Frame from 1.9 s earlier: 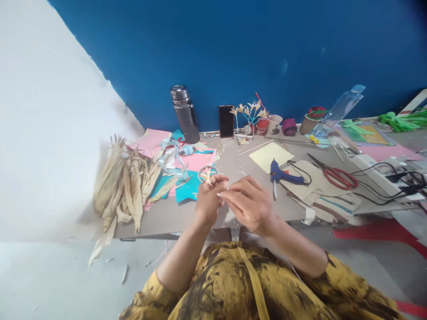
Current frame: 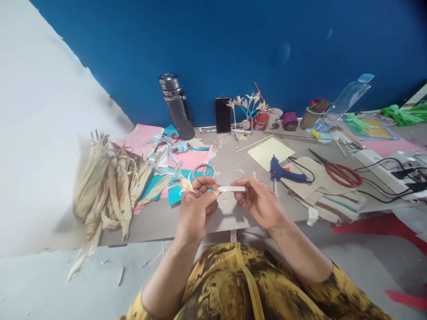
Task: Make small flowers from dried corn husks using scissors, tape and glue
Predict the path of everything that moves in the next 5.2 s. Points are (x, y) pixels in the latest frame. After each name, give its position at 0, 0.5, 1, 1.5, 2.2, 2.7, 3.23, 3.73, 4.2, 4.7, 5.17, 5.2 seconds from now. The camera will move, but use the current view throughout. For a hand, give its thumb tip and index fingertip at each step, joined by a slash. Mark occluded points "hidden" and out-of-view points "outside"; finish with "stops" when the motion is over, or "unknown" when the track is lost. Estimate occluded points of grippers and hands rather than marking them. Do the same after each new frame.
corn husk flower: (187, 185) (191, 191) (196, 200) (202, 204) (201, 210) (201, 213) (195, 202) (191, 199) (193, 200) (201, 210) hidden hidden
strip of white tape: (232, 188) (236, 189) (228, 194) (230, 195) (227, 195) (228, 194) (230, 191) (227, 191) (227, 193) (225, 199) (229, 204) (229, 204)
left hand: (221, 192)/(213, 184) (221, 194)/(215, 185) (228, 195)/(214, 187) (228, 198)/(229, 201) (224, 199)/(224, 200) (226, 200)/(218, 194) (222, 198)/(216, 196) (221, 196)/(210, 193) (221, 197)/(210, 194) (221, 200)/(213, 201) unknown
right hand: (249, 175)/(234, 187) (249, 198)/(246, 196) (237, 197)/(231, 199) (239, 198)/(234, 202) (237, 198)/(230, 202) (238, 199)/(231, 204) (232, 201)/(225, 205) (230, 200)/(222, 199) (230, 202)/(222, 202) (231, 201)/(225, 206) (234, 203)/(229, 208) (234, 203)/(229, 208)

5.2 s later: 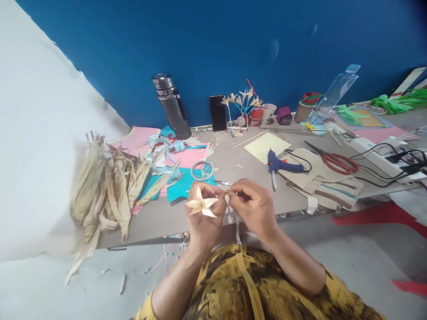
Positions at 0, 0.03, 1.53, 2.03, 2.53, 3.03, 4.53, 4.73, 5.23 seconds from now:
corn husk flower: hidden hidden (202, 197) (205, 202) (208, 208) (212, 213) (207, 213) (210, 215) (203, 216)
strip of white tape: (227, 195) (227, 195) (232, 197) (232, 197) (232, 195) (233, 202) (234, 207) stops
right hand: (232, 193)/(228, 198) (232, 193)/(228, 198) (238, 194)/(235, 199) (236, 195)/(235, 199) (238, 195)/(232, 198) (240, 198)/(234, 204) (241, 201)/(237, 209) stops

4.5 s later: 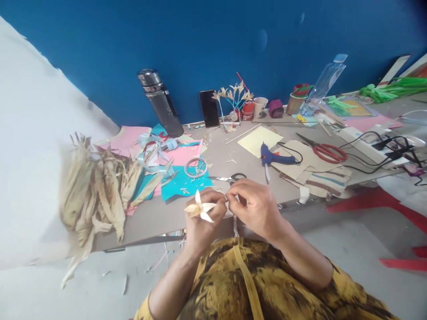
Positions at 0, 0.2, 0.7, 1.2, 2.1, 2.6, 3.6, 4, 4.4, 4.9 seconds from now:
corn husk flower: (200, 209) (204, 211) (197, 212) (204, 220) (185, 200) (180, 195) (195, 180) (203, 187) (198, 186) (194, 178)
strip of white tape: (227, 202) (227, 201) (227, 202) (230, 204) (226, 190) (222, 187) (222, 172) (225, 176) (223, 177) (219, 177)
left hand: (221, 200)/(224, 207) (222, 200)/(225, 207) (221, 199)/(225, 207) (224, 202)/(227, 209) (216, 197)/(215, 203) (209, 192)/(209, 197) (218, 173)/(219, 180) (219, 177)/(221, 184) (217, 178)/(220, 184) (216, 179)/(215, 181)
right hand: (233, 195)/(229, 204) (232, 196)/(229, 204) (232, 195)/(229, 203) (235, 197)/(234, 204) (244, 187)/(239, 190) (250, 178)/(248, 190) (229, 171)/(223, 175) (231, 170)/(229, 178) (230, 176)/(227, 182) (225, 174)/(221, 182)

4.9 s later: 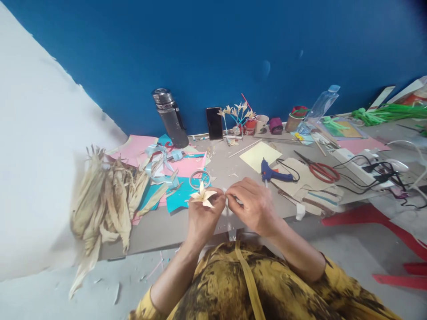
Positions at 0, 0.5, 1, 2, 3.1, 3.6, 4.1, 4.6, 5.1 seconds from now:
strip of white tape: (226, 196) (227, 196) (228, 197) (233, 194) (241, 190) (238, 194) (234, 194) (237, 196) (241, 199)
left hand: (223, 197)/(222, 198) (224, 199)/(223, 201) (227, 199)/(224, 205) (221, 203)/(217, 205) (233, 201)/(237, 194) (230, 195)/(232, 193) (229, 195)/(222, 192) (234, 204)/(229, 197) (237, 201)/(236, 197)
right hand: (231, 193)/(228, 200) (231, 198)/(230, 203) (233, 200)/(232, 204) (248, 185)/(250, 191) (251, 186)/(255, 192) (249, 190)/(252, 198) (249, 191)/(251, 200) (259, 182)/(249, 176) (250, 191)/(234, 193)

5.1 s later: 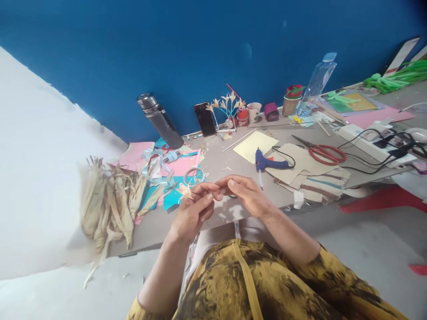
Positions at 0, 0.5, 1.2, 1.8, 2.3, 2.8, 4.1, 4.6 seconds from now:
corn husk flower: (185, 191) (186, 193) (183, 193) (177, 227) (181, 217) (176, 201) (215, 185) (224, 182)
strip of white tape: (221, 192) (220, 195) (215, 203) (218, 211) (222, 212) (228, 191) hidden hidden
left hand: (214, 195)/(217, 190) (217, 198)/(215, 192) (207, 201)/(206, 197) (215, 215)/(216, 218) (213, 208)/(211, 207) (209, 200)/(203, 198) unknown
right hand: (228, 183)/(216, 187) (225, 196)/(220, 192) (220, 204)/(216, 195) (225, 211)/(229, 212) (227, 214)/(229, 213) (234, 193)/(231, 196) (224, 201)/(226, 207) (224, 199)/(225, 205)

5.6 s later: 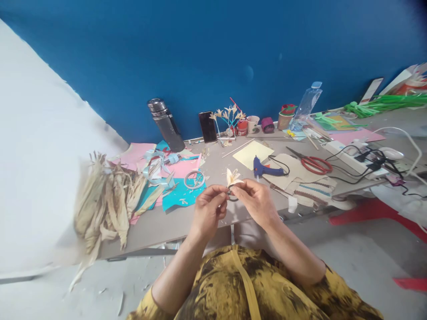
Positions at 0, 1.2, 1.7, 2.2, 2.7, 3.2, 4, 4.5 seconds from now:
corn husk flower: (232, 179) (231, 182) (222, 181) (217, 191) (249, 230) (234, 209) (212, 186) (230, 218)
strip of white tape: hidden hidden hidden (226, 193) (239, 212) (227, 204) (215, 197) hidden
left hand: (228, 194)/(226, 193) (225, 191)/(226, 196) (221, 189)/(218, 196) (219, 201)/(217, 205) (238, 225)/(235, 229) (221, 212)/(223, 218) (210, 194)/(205, 202) (221, 219)/(222, 220)
right hand: (233, 189)/(234, 195) (229, 190)/(232, 197) (225, 195)/(226, 190) (229, 195)/(228, 197) (230, 197)/(229, 197) (226, 198)/(228, 200) (222, 196)/(217, 197) (220, 210)/(220, 212)

